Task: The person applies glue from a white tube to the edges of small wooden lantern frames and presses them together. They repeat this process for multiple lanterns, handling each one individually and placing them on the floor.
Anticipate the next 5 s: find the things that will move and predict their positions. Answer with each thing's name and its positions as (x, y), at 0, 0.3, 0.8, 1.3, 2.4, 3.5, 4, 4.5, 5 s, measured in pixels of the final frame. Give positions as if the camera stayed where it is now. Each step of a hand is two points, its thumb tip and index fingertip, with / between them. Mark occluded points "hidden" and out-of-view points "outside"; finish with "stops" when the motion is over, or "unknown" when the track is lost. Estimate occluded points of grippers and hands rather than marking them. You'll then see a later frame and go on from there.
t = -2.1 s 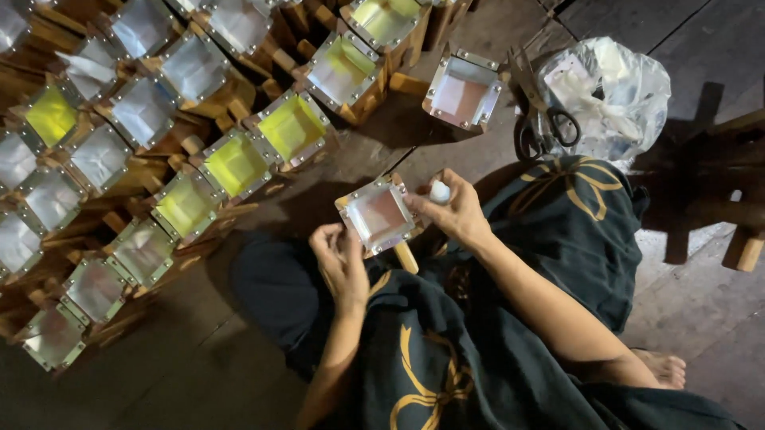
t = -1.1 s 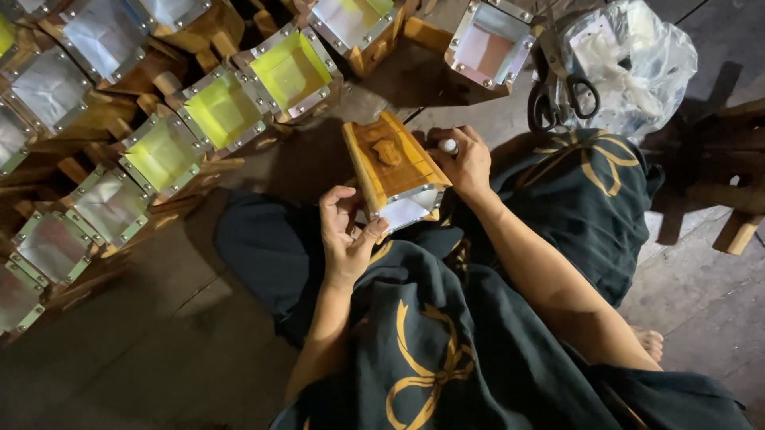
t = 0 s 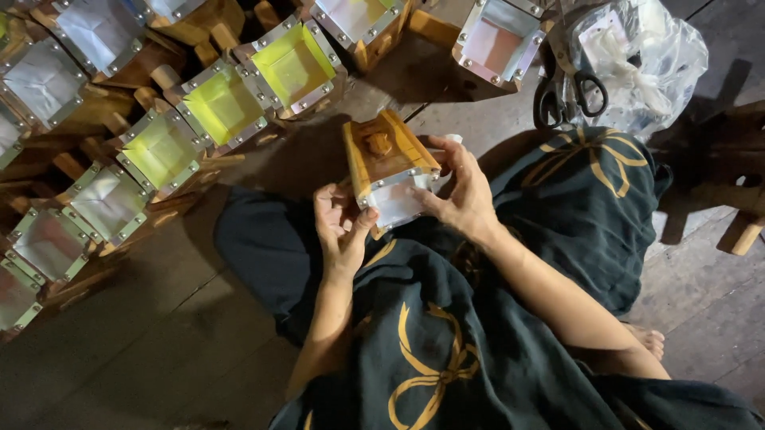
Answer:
wooden lantern frame with metal rim: (390, 170) (397, 179) (390, 180) (623, 106) outside outside stops
wooden lantern frame with metal rim: (730, 186) (730, 186) (730, 186) (730, 186) (730, 186) outside (412, 170) (405, 172) (407, 180)
left hand: (374, 207)/(346, 190) (382, 205)/(355, 191) (370, 196)/(341, 185) (326, 185)/(334, 170) (357, 177)/(359, 164) (372, 186)/(369, 171) (388, 215)/(361, 190) (394, 187)/(369, 166) (393, 194)/(363, 185)
right hand: (411, 194)/(434, 138) (395, 188)/(423, 141) (401, 184)/(422, 147) (658, 87)/(654, 77) outside outside (456, 177)/(459, 164) (431, 172)/(434, 150) (433, 181)/(436, 151)

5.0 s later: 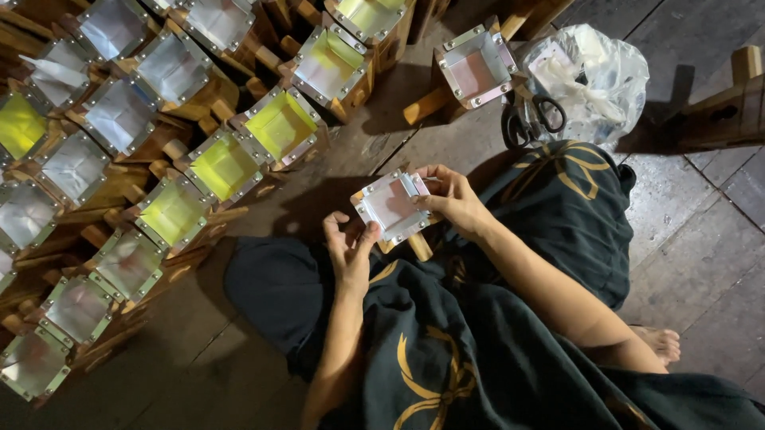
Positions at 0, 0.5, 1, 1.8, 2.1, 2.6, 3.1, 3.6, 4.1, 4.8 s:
wooden lantern frame with metal rim: (392, 208) (382, 202) (382, 202) (378, 196) (366, 196) (365, 194) (358, 190) (361, 189) stops
small white glue tube: (431, 170) (431, 170) (431, 170) (431, 170) (431, 170) (431, 169) (467, 198) (424, 213) stops
left hand: (378, 220)/(351, 217) (391, 238)/(349, 231) (390, 237)/(348, 233) (381, 234)/(341, 236) (372, 232)/(332, 240) (373, 235)/(335, 242) (381, 230)/(345, 237) (381, 231)/(348, 237) (383, 233)/(350, 239) (386, 232)/(354, 238)
right hand: (413, 205)/(413, 178) (417, 191)/(423, 181) (417, 193)/(422, 179) (419, 207)/(424, 195) (449, 194)/(462, 160) (426, 179)/(431, 156) (460, 211)/(476, 184) (436, 219)/(431, 205) (438, 216)/(428, 211) (439, 213)/(431, 206)

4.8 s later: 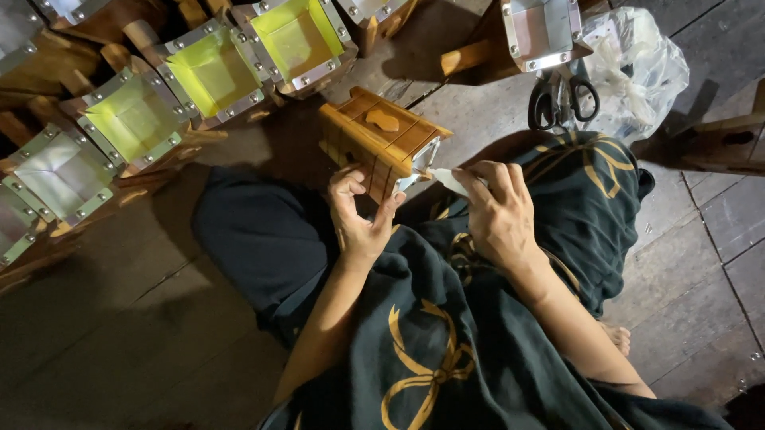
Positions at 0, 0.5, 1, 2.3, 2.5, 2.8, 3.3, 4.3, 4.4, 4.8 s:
wooden lantern frame with metal rim: (384, 142) (373, 164) (373, 164) (377, 162) (387, 158) (396, 164) stops
small white glue tube: (451, 180) (449, 192) (440, 187) (470, 172) (498, 162) (489, 173) (457, 174) (455, 173) (454, 173) (468, 169)
left hand: (401, 194)/(362, 195) (406, 186)/(369, 174) (410, 188)/(379, 171) (411, 175)/(385, 158) (417, 160)/(396, 138) (430, 166)/(413, 144) (435, 167)/(422, 142) stops
right hand: (465, 185)/(457, 175) (456, 193)/(455, 191) (446, 191)/(445, 187) (471, 176)/(477, 164) (499, 165)/(507, 150) (490, 173)/(497, 163) (464, 176)/(470, 175) (463, 169)/(469, 176) (459, 171)/(467, 176) (467, 172)/(476, 161)

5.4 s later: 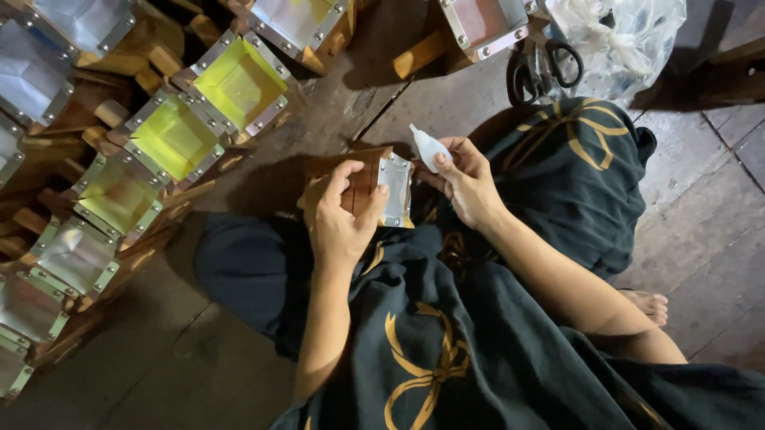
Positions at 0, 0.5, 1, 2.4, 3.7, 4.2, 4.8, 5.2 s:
wooden lantern frame with metal rim: (361, 188) (359, 180) (357, 159) (429, 228) (443, 230) stops
small white glue tube: (430, 148) (435, 142) (454, 139) (429, 173) (492, 191) (490, 190) (488, 183) (448, 183)
left hand: (387, 189)/(363, 169) (399, 220)/(356, 184) (385, 213)/(298, 139) (419, 253)/(409, 173) (435, 255)/(415, 170) (436, 255)/(413, 171) (436, 256)/(416, 175) (436, 261)/(413, 171)
right hand: (437, 149)/(436, 143) (443, 141)/(439, 136) (460, 149)/(462, 132) (436, 181)/(439, 184) (489, 198)/(497, 191) (487, 195)/(494, 192) (498, 186)/(506, 181) (457, 181)/(470, 186)

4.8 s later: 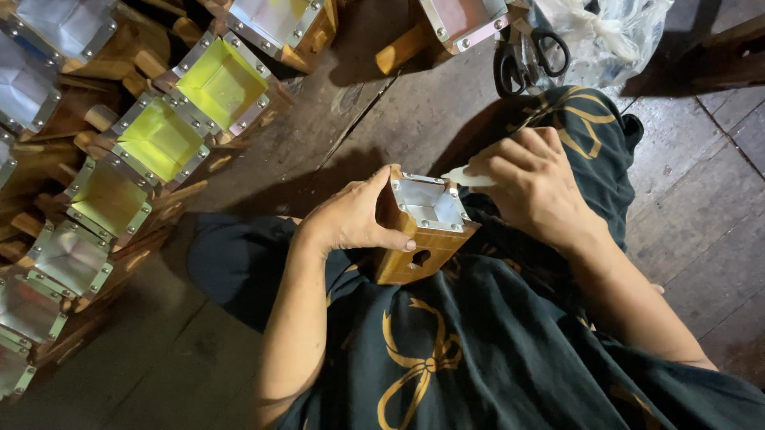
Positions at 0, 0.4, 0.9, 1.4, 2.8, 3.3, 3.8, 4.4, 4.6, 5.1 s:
wooden lantern frame with metal rim: (423, 226) (420, 226) (418, 226) (417, 224) (358, 196) stops
small white glue tube: (467, 177) (426, 178) (414, 178) (427, 172) (412, 163) (412, 164) (452, 162) (431, 203) (428, 204) (425, 205)
left hand: (417, 251)/(399, 170) (416, 256)/(396, 167) (410, 251)/(394, 167) (411, 249)/(393, 168) (376, 241)/(362, 145) (377, 242)/(366, 148) stops
right hand: (477, 180)/(486, 175) (434, 176)/(449, 180) (422, 173)/(434, 184) (442, 164)/(455, 178) (405, 168)/(419, 163) (405, 167)/(419, 162) (449, 166)/(451, 153) (425, 205)/(433, 201) (422, 206)/(432, 204) (435, 200)/(437, 209)

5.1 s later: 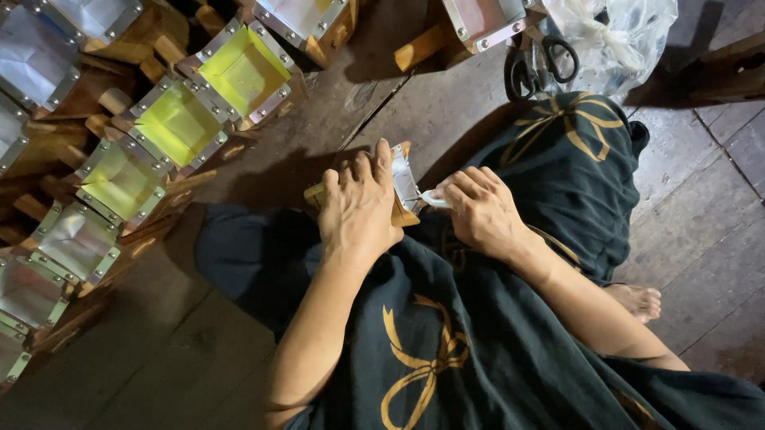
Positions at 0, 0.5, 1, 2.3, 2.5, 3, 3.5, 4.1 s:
wooden lantern frame with metal rim: (372, 186) (376, 174) (384, 139) (373, 157) (368, 156) (367, 155) (378, 158) (364, 154)
small white glue tube: (436, 198) (455, 176) (478, 140) (463, 161) (461, 162) (456, 165) (445, 170) (460, 184)
left hand: (391, 229)/(381, 141) (384, 228)/(363, 131) (400, 170)/(331, 137) (387, 188)/(354, 171) (386, 188)/(366, 179) (386, 192)/(387, 190) (392, 197)/(409, 197) (383, 191)/(388, 194)
right hand: (446, 193)/(448, 203) (457, 179)/(458, 172) (483, 138)/(486, 131) (459, 164)/(463, 147) (453, 164)/(459, 151) (451, 165)/(456, 162) (443, 172)/(449, 171) (456, 190)/(461, 175)

